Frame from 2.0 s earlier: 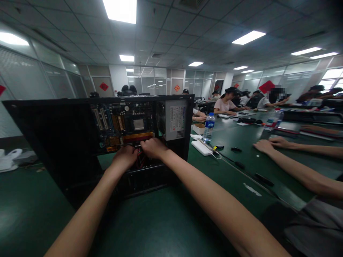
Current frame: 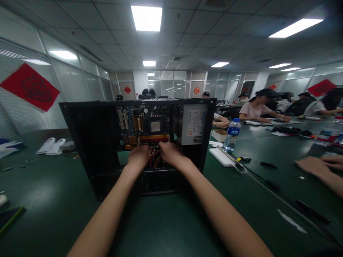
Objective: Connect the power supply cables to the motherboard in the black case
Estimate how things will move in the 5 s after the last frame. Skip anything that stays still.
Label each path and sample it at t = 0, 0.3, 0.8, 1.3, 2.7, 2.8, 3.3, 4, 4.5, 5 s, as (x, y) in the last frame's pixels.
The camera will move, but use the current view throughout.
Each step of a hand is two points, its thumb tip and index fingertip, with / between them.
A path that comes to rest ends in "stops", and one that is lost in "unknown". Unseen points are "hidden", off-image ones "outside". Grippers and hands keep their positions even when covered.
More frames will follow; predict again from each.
multicolored power cable bundle with black connector: (155, 155) (156, 154) (157, 154) (157, 154) (153, 158) (153, 158) (153, 158) (156, 159) (160, 162) (160, 161)
left hand: (151, 149)/(149, 151) (151, 149)/(149, 152) (150, 150)/(149, 153) (152, 149)/(149, 151) (150, 151)/(154, 150) (150, 151)/(153, 150) (152, 153)/(155, 154) (153, 158)/(153, 161) (157, 154)/(154, 160) (156, 152)/(153, 158)
right hand: (163, 150)/(160, 149) (166, 149)/(162, 150) (166, 150)/(163, 150) (163, 147)/(162, 149) (152, 150)/(150, 149) (152, 150)/(150, 149) (151, 150)/(151, 152) (155, 161)/(154, 162) (160, 172)/(165, 176) unknown

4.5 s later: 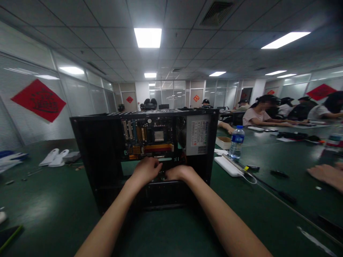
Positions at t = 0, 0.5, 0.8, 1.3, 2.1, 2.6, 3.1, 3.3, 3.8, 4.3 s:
multicolored power cable bundle with black connector: (165, 173) (165, 171) (160, 160) (148, 155) (157, 167) (167, 160) (166, 160) (165, 160) (161, 160) (154, 161)
left hand: (162, 164)/(158, 171) (160, 162)/(158, 168) (158, 151)/(158, 158) (143, 141)/(141, 148) (150, 159)/(153, 162) (157, 174)/(162, 142) (152, 159)/(161, 144) (153, 157)/(160, 142) (148, 159)/(156, 141) (144, 160)/(152, 143)

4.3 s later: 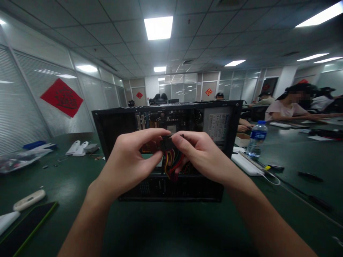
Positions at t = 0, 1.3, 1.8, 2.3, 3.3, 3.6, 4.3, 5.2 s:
multicolored power cable bundle with black connector: (172, 153) (179, 147) (178, 145) (171, 152) (171, 161) (171, 161) (172, 162) (170, 158)
left hand: (161, 152)/(168, 135) (173, 148)/(177, 149) (178, 147)/(176, 153) (169, 145)/(167, 155) (166, 154)/(164, 158) (167, 154)/(164, 159) (168, 153)/(165, 157) (169, 159)/(167, 164)
right hand: (171, 141)/(165, 151) (169, 138)/(170, 140) (181, 131)/(174, 128) (180, 141)/(176, 141) (181, 158)/(178, 155) (180, 157)/(178, 154) (181, 158)/(177, 156) (176, 155)/(175, 154)

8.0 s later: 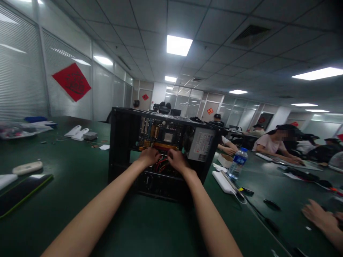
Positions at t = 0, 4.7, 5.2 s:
black computer case: (161, 156) (134, 150) (161, 153)
multicolored power cable bundle with black connector: (163, 161) hidden (176, 167)
left hand: (161, 155)/(158, 158) (113, 156)/(113, 157) (147, 184)/(153, 173)
right hand: (168, 157)/(167, 157) (174, 160)/(167, 172) unknown

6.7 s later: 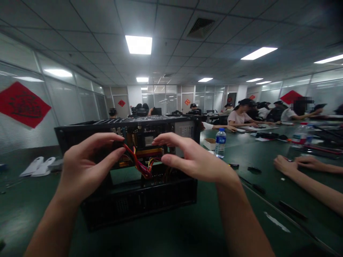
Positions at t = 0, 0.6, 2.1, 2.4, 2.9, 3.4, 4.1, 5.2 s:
multicolored power cable bundle with black connector: (138, 161) (172, 150) (159, 157) (156, 161) (154, 159) (153, 159) (155, 157) (149, 170)
left hand: (125, 153)/(124, 141) (150, 192)/(157, 180) (155, 172)/(161, 175) (152, 175)/(158, 181) (150, 171)/(151, 175) (151, 171)/(150, 180) (152, 166)/(151, 181) (144, 161)/(144, 170)
right hand: (159, 163)/(151, 148) (166, 156)/(171, 164) (155, 161)/(150, 168) (148, 170)/(144, 171) (142, 161)/(146, 166) (142, 160)/(147, 166) (145, 156)/(148, 161) (156, 161)/(155, 162)

